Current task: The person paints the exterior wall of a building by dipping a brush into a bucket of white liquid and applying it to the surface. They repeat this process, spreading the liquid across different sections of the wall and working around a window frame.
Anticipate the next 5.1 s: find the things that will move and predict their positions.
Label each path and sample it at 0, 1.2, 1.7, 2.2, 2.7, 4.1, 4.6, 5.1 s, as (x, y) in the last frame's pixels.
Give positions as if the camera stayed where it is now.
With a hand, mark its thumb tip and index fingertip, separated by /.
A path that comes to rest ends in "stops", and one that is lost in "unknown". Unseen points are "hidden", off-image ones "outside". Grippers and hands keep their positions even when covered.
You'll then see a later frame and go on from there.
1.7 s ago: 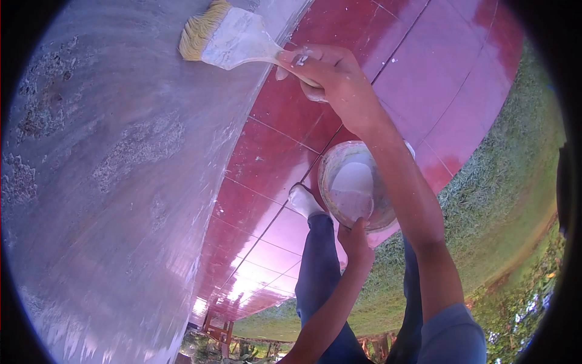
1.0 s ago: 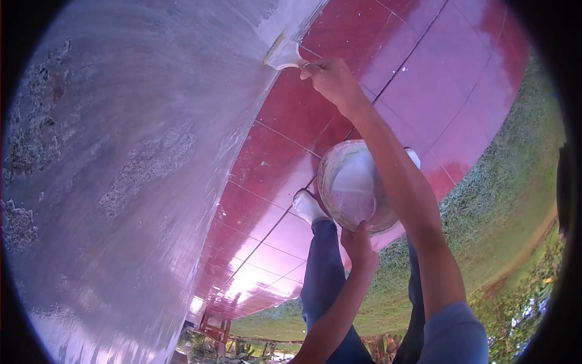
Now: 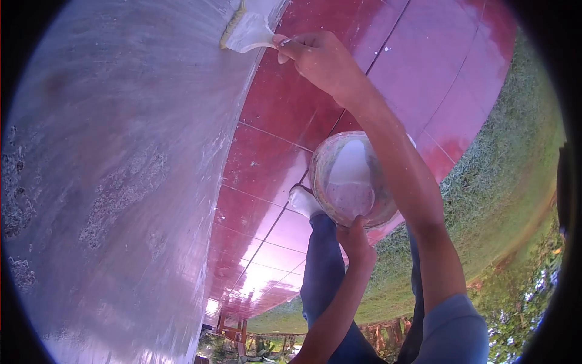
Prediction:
wide white paintbrush: (252, 34) outside (278, 24) (258, 14) (259, 9) (286, 38) (450, 184) hidden
paint-stained plastic bucket: (355, 180) (356, 178) (358, 175) (358, 170) (360, 174) (360, 184) (386, 201) hidden
left hand: (363, 218)/(352, 210) (365, 215)/(355, 208) (367, 212)/(356, 205) (368, 208)/(358, 200) (367, 210)/(354, 203) (367, 220)/(355, 211) (379, 244)/(365, 228) unknown
right hand: (276, 38)/(286, 60) (287, 9)/(290, 31) (293, 30)/(303, 48) (281, 25)/(289, 47) (293, 20)/(310, 47) (299, 39)/(312, 60) (475, 201)/(463, 206) unknown

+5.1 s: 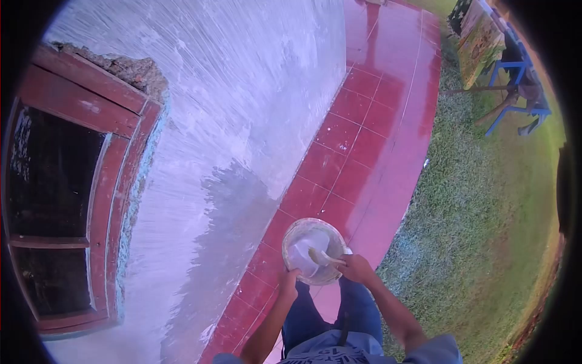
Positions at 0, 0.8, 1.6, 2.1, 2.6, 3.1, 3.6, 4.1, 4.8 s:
wide white paintbrush: (325, 259) (313, 186) (321, 174) (342, 140) (376, 82) (388, 57) (375, 121) (376, 120) (368, 146)
paint-stained plastic bucket: (314, 251) (309, 191) (312, 175) (324, 160) (337, 139) (343, 130) (342, 142) (347, 143) (349, 146)
left hand: (301, 271)/(298, 262) (291, 216)/(290, 207) (314, 210)/(306, 201) (322, 202)/(307, 192) (324, 178)/(310, 169) (329, 166)/(315, 157) (330, 182)/(316, 172) (336, 182)/(325, 176) (338, 186)/(325, 178)
right hand: (338, 266)/(339, 261) (318, 189)/(325, 184) (325, 170)/(321, 168) (352, 138)/(341, 135) (398, 90)/(380, 80) (414, 69)/(398, 57) (393, 127)/(380, 122) (401, 127)/(388, 120) (381, 151)/(370, 148)

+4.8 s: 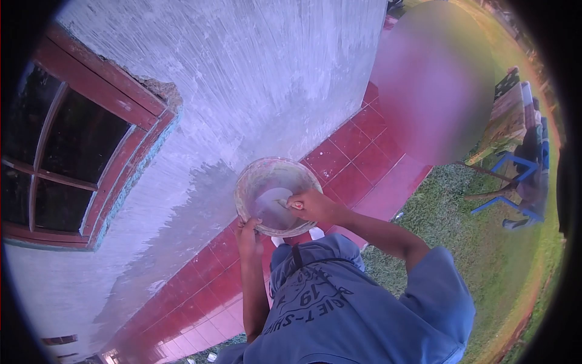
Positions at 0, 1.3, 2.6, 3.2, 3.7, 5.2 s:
wide white paintbrush: (286, 203) (277, 220) (239, 214) (248, 167) (255, 173) (244, 164)
paint-stained plastic bucket: (278, 197) (266, 219) (220, 231) (232, 237) (231, 245) (232, 250)
left hand: (258, 219)/(253, 211) (254, 240)/(252, 232) (205, 251)/(204, 245) (215, 252)/(214, 247) (218, 256)/(214, 253) (220, 262)/(217, 259)
right hand: (293, 209)/(287, 204) (282, 221)/(282, 218) (250, 219)/(247, 218) (252, 173)/(253, 173) (258, 179)/(259, 180) (250, 172)/(249, 173)

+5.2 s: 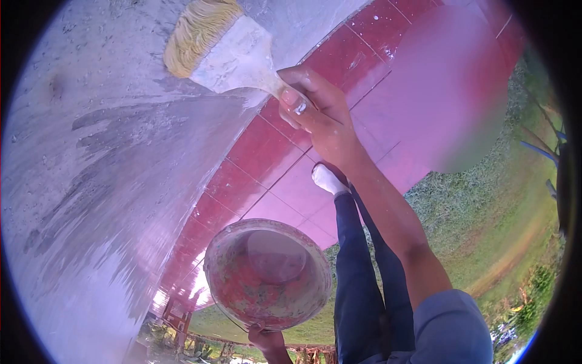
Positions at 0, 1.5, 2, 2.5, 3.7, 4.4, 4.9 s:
wide white paintbrush: (238, 58) (290, 66) outside (289, 53) (277, 1) (309, 57) hidden
paint-stained plastic bucket: (267, 274) (280, 271) (285, 268) (283, 272) (284, 271) (278, 271) (284, 270)
left hand: (261, 327)/(248, 304) (269, 328)/(253, 301) (271, 324)/(258, 296) (272, 327)/(257, 300) (269, 324)/(263, 302) (264, 324)/(262, 306) (266, 323)/(272, 311)
right hand: (284, 93)/(273, 95) (302, 73)/(303, 80) (302, 21)/(287, 45) (302, 66)/(300, 78) (322, 24)/(330, 62) (321, 58)/(327, 72) unknown

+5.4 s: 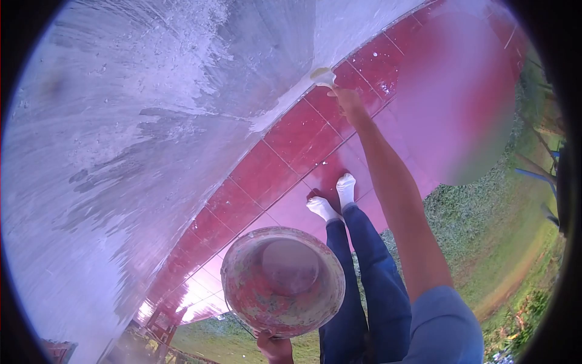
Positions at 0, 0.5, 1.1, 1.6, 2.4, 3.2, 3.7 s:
wide white paintbrush: (326, 79) outside (331, 54) (345, 8) (417, 177) hidden outside
paint-stained plastic bucket: (283, 281) (284, 279) (284, 279) (286, 277) (280, 337) hidden hidden
left hand: (270, 331)/(263, 318) (268, 332)/(263, 310) (266, 329)/(267, 311) (268, 330)/(257, 306) outside/(256, 362) unknown
right hand: (335, 89)/(332, 100) (420, 23)/(396, 40) (349, 65)/(346, 78) (363, 41)/(349, 53) (429, 233)/(415, 242) unknown

